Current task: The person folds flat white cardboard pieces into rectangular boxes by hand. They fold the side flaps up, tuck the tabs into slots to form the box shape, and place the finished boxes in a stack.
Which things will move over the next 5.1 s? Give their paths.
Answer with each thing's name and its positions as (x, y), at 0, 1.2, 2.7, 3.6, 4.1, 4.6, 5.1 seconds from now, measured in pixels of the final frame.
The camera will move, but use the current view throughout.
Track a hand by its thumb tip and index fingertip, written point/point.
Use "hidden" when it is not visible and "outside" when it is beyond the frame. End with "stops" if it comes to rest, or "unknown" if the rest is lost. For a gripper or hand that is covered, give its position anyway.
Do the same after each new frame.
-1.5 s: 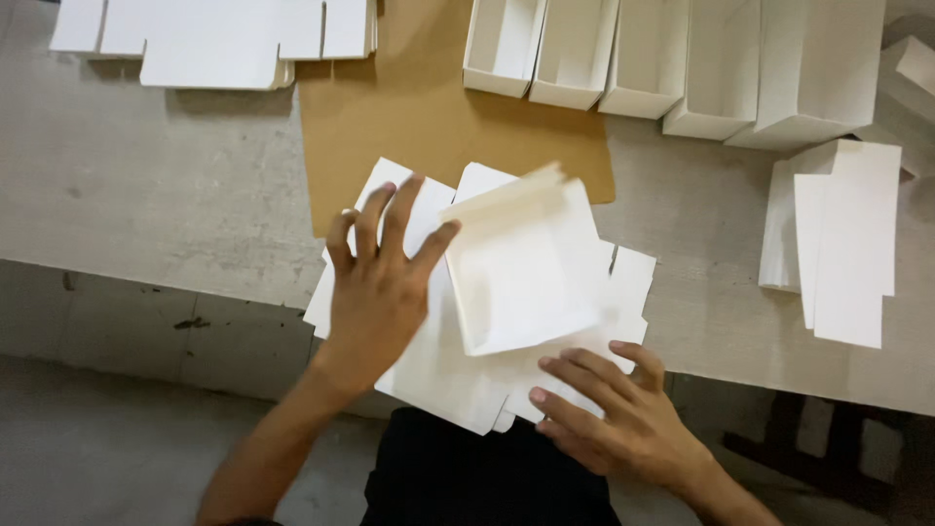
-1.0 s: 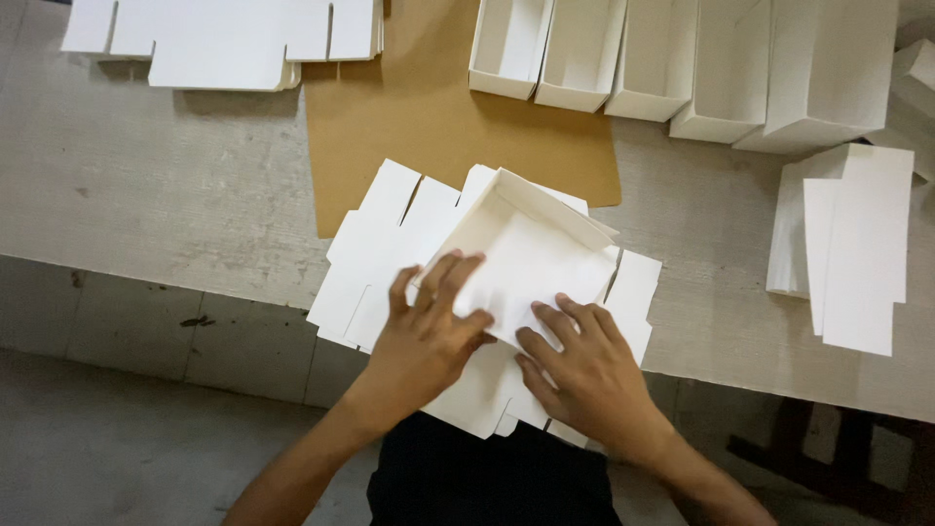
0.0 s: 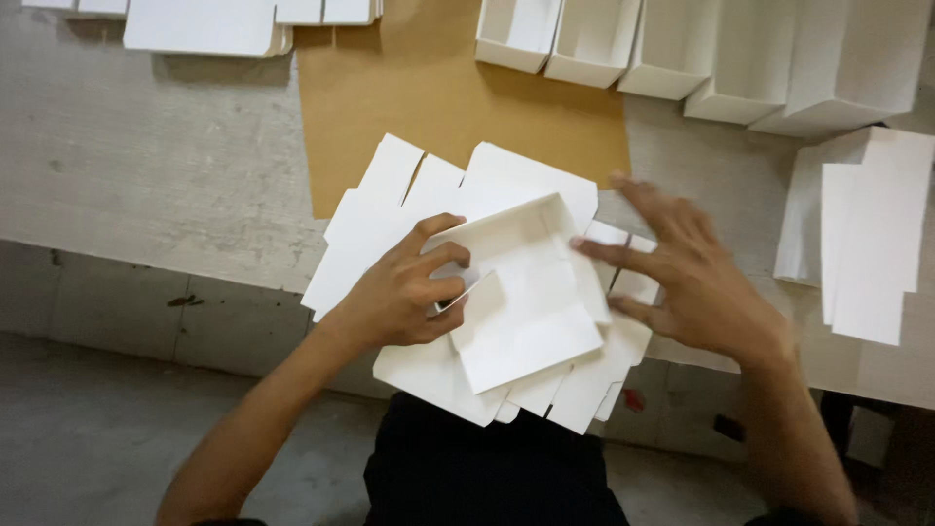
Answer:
white open cardboard box: (519, 285) (513, 260) (522, 254) (520, 249) (518, 251) (517, 258) (524, 259)
left hand: (465, 293)/(439, 304) (477, 308)/(438, 295) (458, 293)/(495, 274) (475, 277)/(470, 268) (487, 301)/(456, 285) (511, 288)/(499, 291) (513, 286)/(513, 293)
right hand: (609, 306)/(574, 245) (560, 288)/(559, 247) (614, 369)/(542, 272) (566, 282)/(582, 245) (558, 273)/(588, 269) (546, 298)/(579, 292) (533, 285)/(554, 302)

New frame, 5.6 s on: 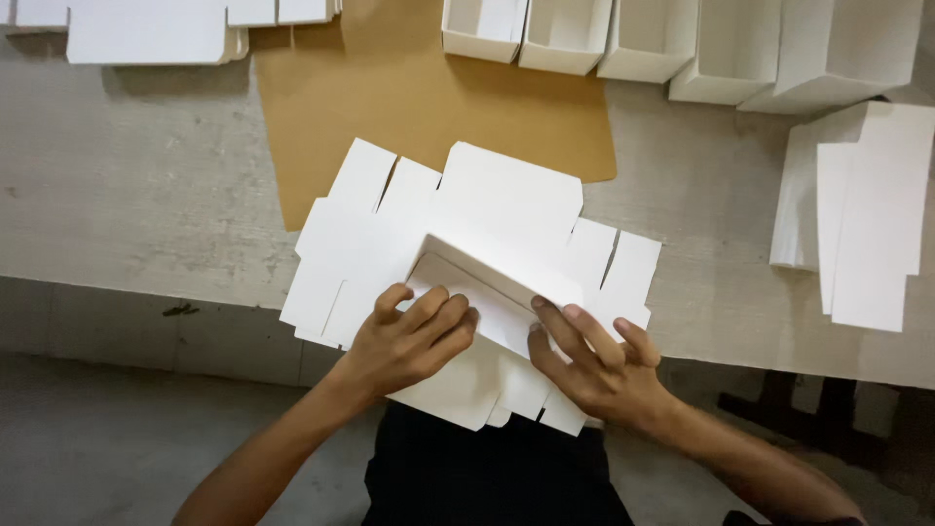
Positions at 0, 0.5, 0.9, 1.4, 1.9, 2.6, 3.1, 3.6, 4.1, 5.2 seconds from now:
white open cardboard box: (494, 300) (486, 285) (485, 284) (486, 286) (499, 301) (532, 289) (531, 290) (555, 268) (599, 299) (584, 299)
small white insert card: (881, 216) (881, 216) (881, 216) (881, 216) (881, 216) (881, 216) (881, 216) (881, 216) (889, 218) (586, 309)
left hand: (468, 308)/(462, 325) (497, 333)/(493, 334) (485, 336)/(482, 318) (493, 347)/(483, 323) (450, 331)/(438, 330) (499, 354)/(485, 338) (521, 352)/(480, 353) (510, 288)/(529, 309) (537, 295)/(560, 316) (554, 230)/(559, 228)
right hand: (537, 340)/(541, 336) (514, 352)/(530, 347) (505, 359)/(521, 328) (510, 376)/(531, 354) (566, 332)/(537, 320) (518, 343)/(522, 329) (519, 342)/(532, 325) (562, 395)/(564, 363) (895, 318)/(879, 304) (601, 364)/(600, 365)

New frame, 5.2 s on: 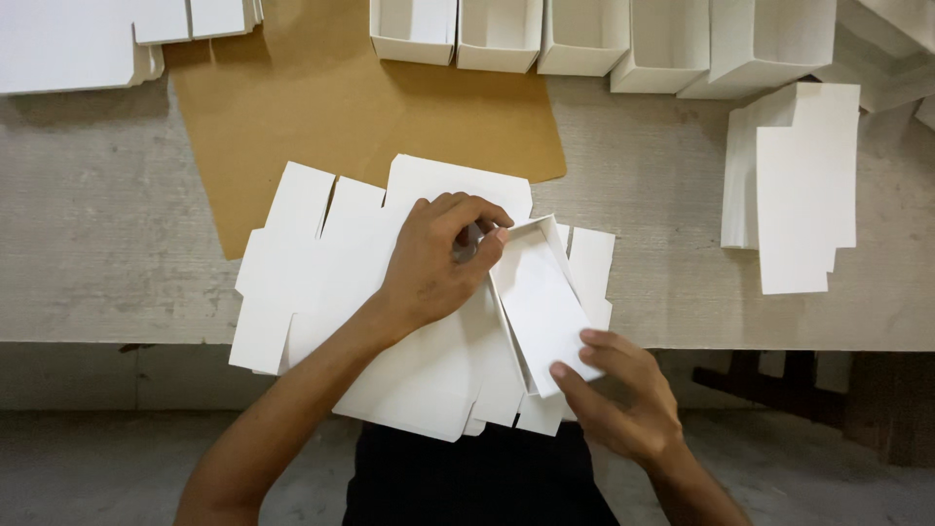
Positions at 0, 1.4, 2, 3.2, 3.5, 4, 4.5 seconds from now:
white open cardboard box: (536, 304) (542, 302) (673, 79) (682, 23) stops
small white insert card: (544, 310) (543, 304) (666, 84) hidden hidden hidden hidden
white die-cut cardboard blank: (424, 297) (424, 297) (426, 298) (457, 235) (456, 235) (462, 256) (462, 235)
stack of flat white box blanks: (424, 300) (424, 300) (428, 302) (457, 241) stops
left hand: (500, 236)/(505, 233) (504, 230)/(497, 230) (445, 423)/(491, 308) (442, 378)/(459, 322) (447, 400)/(444, 330) (395, 340)/(421, 325) (425, 279)/(380, 227)
right hand: (560, 367)/(557, 369) (556, 385)/(532, 374) (670, 185)/(644, 125) (493, 379)/(496, 326) (512, 367)/(504, 351) (509, 378)/(519, 292) (511, 284)/(544, 289)

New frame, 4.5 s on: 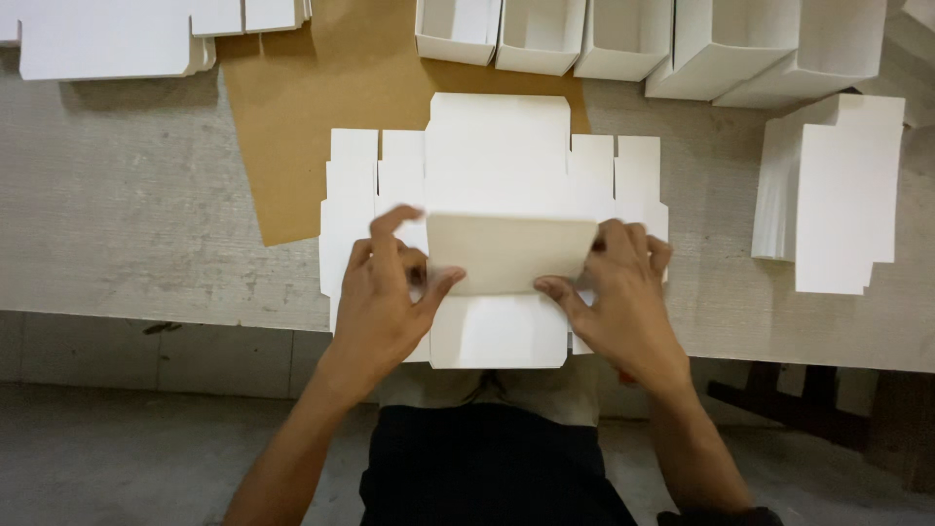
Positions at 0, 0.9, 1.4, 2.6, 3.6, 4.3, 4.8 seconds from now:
white die-cut cardboard blank: (495, 234) (493, 237) (495, 243) (496, 241) (491, 245) (490, 245) (478, 305)
left hand: (463, 273)/(422, 221) (456, 287)/(451, 235) (438, 311)/(440, 315) (457, 309)/(467, 253) (479, 307)/(479, 295) (473, 335)/(471, 293) (424, 385)/(444, 378)
right hand: (544, 284)/(575, 291) (510, 299)/(536, 237) (576, 304)/(570, 304) (479, 333)/(512, 262) (560, 316)/(527, 293) (571, 315)/(559, 272) (636, 318)/(676, 254)

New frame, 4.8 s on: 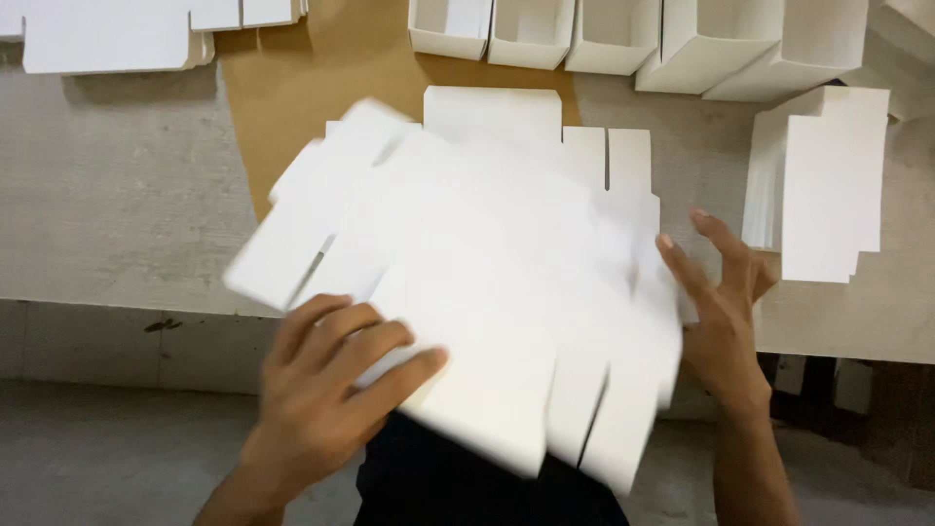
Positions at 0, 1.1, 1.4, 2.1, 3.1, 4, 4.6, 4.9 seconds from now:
white die-cut cardboard blank: (470, 292) (492, 245) (487, 234) (480, 230) (481, 231) (486, 231) (487, 213) (488, 214)
left hand: (413, 361)/(434, 356) (477, 473)/(486, 318) (424, 385)/(461, 325) (440, 269)/(430, 221) (441, 275)/(452, 285) (482, 347)/(471, 307) (471, 296)/(467, 286) (470, 296)/(471, 295)
right hand: (628, 306)/(664, 241) (499, 393)/(482, 377) (546, 401)/(533, 328) (527, 263)/(560, 184) (518, 290)/(544, 237) (510, 326)/(512, 302) (499, 303)/(493, 279) (501, 302)/(495, 294)

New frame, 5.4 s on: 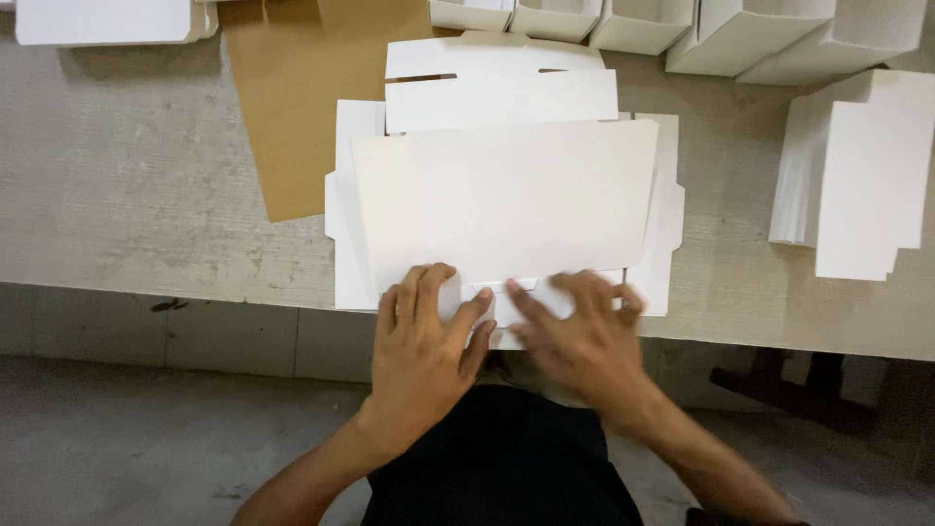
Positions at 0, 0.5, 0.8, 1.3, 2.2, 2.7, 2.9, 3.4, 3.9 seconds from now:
white die-cut cardboard blank: (505, 205) (505, 246) (504, 342) (521, 255) (527, 240) (524, 238) (524, 235) (527, 218) (529, 223)
left hand: (491, 318)/(482, 294) (469, 374)/(482, 382) (394, 396)/(381, 402) (450, 348)/(448, 244) (469, 279)/(444, 275) (471, 271)/(464, 254) (465, 271)/(454, 253) (454, 269)/(468, 269) (486, 291)/(451, 288)
right hand: (517, 328)/(514, 285) (689, 288)/(681, 255) (636, 323)/(654, 307) (525, 403)/(546, 316) (569, 268)/(612, 200) (481, 281)/(525, 243) (507, 285)/(545, 234) (607, 284)/(589, 277) (566, 295)/(585, 293)

